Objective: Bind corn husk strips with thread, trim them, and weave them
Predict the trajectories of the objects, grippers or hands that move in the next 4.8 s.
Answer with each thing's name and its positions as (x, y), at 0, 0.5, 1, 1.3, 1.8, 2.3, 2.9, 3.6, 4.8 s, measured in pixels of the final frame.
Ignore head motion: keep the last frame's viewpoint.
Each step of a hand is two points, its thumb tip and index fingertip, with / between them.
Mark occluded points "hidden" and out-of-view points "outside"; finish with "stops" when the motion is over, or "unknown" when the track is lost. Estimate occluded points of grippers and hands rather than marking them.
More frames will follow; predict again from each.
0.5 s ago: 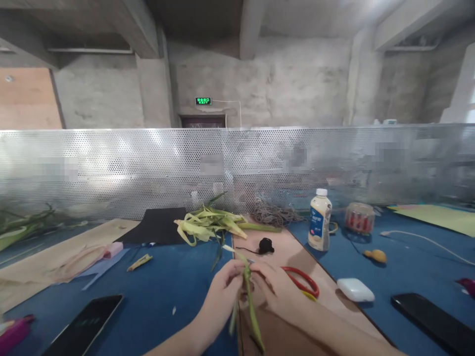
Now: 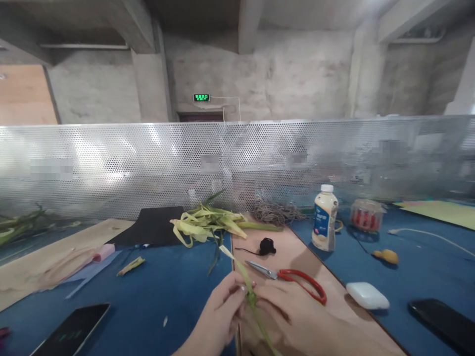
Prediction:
knotted green corn husk strips: (251, 296) (254, 304) (249, 292) (248, 284) (253, 285) (256, 289) (256, 286) (252, 285) (254, 296)
left hand: (252, 286)/(252, 293) (254, 293)/(260, 289) (251, 286)/(257, 284) (243, 277)/(251, 282) (259, 302)/(263, 279) (256, 312)/(260, 280) (254, 293)/(243, 257) (241, 287)/(249, 264) (264, 296)/(256, 305)
right hand: (266, 315)/(257, 311) (266, 306)/(254, 312) (267, 315)/(251, 298) (261, 303)/(258, 304) (257, 303)/(256, 295) (272, 297)/(268, 311) (270, 297)/(269, 312) (269, 298)/(260, 303) (261, 284)/(261, 292)

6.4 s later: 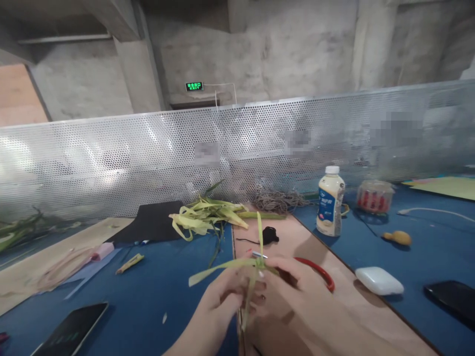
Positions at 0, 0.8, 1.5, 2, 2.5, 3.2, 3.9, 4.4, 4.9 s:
knotted green corn husk strips: (258, 264) (258, 287) (256, 286) (251, 283) (249, 284) (252, 281) (250, 287) (249, 286) (251, 281)
left hand: (248, 293)/(254, 262) (250, 307)/(248, 314) (263, 305)/(248, 299) (259, 293)/(242, 295) (255, 292)/(236, 297) (252, 286)/(241, 292) (252, 301)/(243, 291) (249, 298)/(247, 300) (259, 295)/(257, 292)
right hand: (267, 274)/(255, 269) (268, 289)/(271, 303) (261, 283)/(266, 300) (263, 306)/(259, 303) (254, 327)/(250, 295) (258, 289)/(254, 287) (254, 298)/(255, 299) (254, 298)/(253, 299) (254, 284)/(257, 292)

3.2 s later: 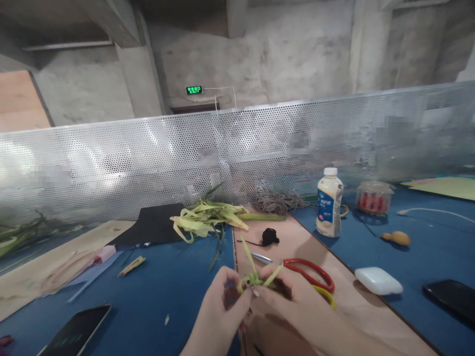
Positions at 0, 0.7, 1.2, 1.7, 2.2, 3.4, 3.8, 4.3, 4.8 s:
knotted green corn husk strips: (253, 281) (251, 287) (250, 286) (252, 282) (254, 286) (250, 283) (245, 281) (257, 291) (256, 290)
left hand: (253, 286)/(242, 292) (253, 301)/(244, 291) (251, 298)/(249, 300) (260, 295)/(258, 292) (262, 293)/(256, 281) (250, 283)/(247, 276) (250, 279)/(244, 274) (264, 301)/(259, 295) (267, 301)/(255, 271)
right hand: (259, 289)/(255, 287) (255, 298)/(256, 299) (255, 298)/(254, 299) (255, 284)/(258, 292) (256, 291)/(264, 307) (265, 282)/(254, 258) (262, 294)/(255, 289) (261, 280)/(258, 275) (263, 282)/(263, 269)

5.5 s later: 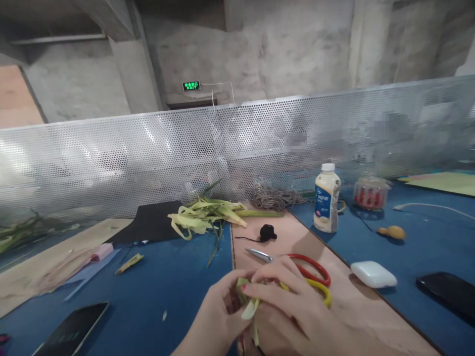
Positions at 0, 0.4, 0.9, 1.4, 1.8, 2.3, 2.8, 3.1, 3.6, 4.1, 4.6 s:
knotted green corn husk strips: (247, 297) (248, 296) (250, 294) (249, 295) (250, 293) (255, 295) (251, 290) (245, 291) (241, 297) (241, 289) (244, 272)
left hand: (265, 308)/(259, 278) (263, 313)/(265, 300) (258, 312)/(261, 306) (258, 313)/(259, 293) (264, 312)/(257, 289) (248, 277)/(249, 285) (243, 270)/(245, 282) (236, 264)/(235, 283) (232, 265)/(234, 287) (226, 257)/(226, 279) (211, 247)/(212, 269)
right hand: (266, 303)/(242, 292) (258, 305)/(261, 321) (266, 299)/(267, 312) (255, 306)/(262, 294) (252, 299)/(250, 263) (256, 291)/(268, 294) (260, 274)/(264, 285) (259, 288)/(260, 293) (261, 305)/(250, 313) (261, 286)/(258, 297) (273, 262)/(275, 272)

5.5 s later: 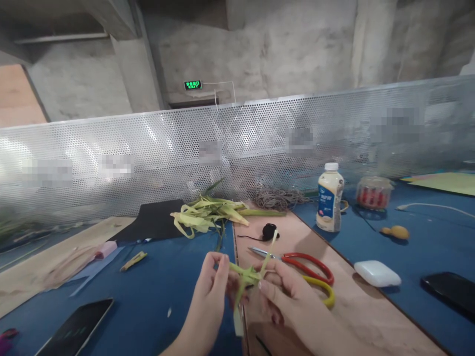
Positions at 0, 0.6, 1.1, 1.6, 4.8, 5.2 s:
knotted green corn husk strips: (249, 276) (239, 292) (233, 289) (239, 317) (260, 286) (264, 286)
left hand: (228, 256)/(229, 271) (225, 253)/(222, 267) (211, 246)/(210, 258) (208, 258)/(210, 274) (254, 287)/(243, 262) (250, 280)/(240, 263)
right hand: (257, 280)/(254, 276) (248, 308)/(241, 295) (257, 299)/(242, 274) (258, 300)/(241, 310) (262, 300)/(247, 261) (262, 294)/(255, 293)

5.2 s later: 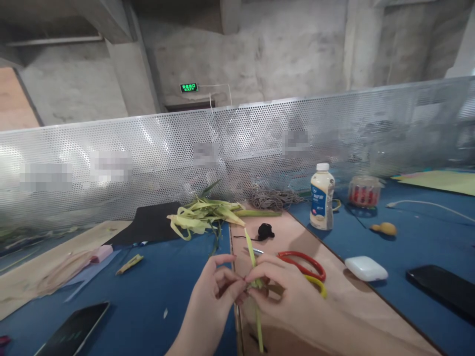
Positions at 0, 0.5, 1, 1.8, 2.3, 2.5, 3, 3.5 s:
knotted green corn husk strips: (257, 283) (255, 279) (249, 276) (251, 277) (251, 277) (250, 278) (245, 282) (243, 287)
left hand: (243, 278)/(234, 262) (237, 275)/(226, 265) (235, 272)/(231, 264) (252, 290)/(240, 260) (251, 291)/(248, 280) (248, 289)/(247, 281) (241, 272)/(240, 286) (231, 272)/(235, 286)
right hand: (255, 291)/(248, 290) (260, 283)/(252, 282) (259, 283)/(247, 240) (257, 266)/(249, 255) (259, 260)/(251, 249) (260, 263)/(251, 250) (255, 291)/(244, 261) (256, 300)/(240, 267)

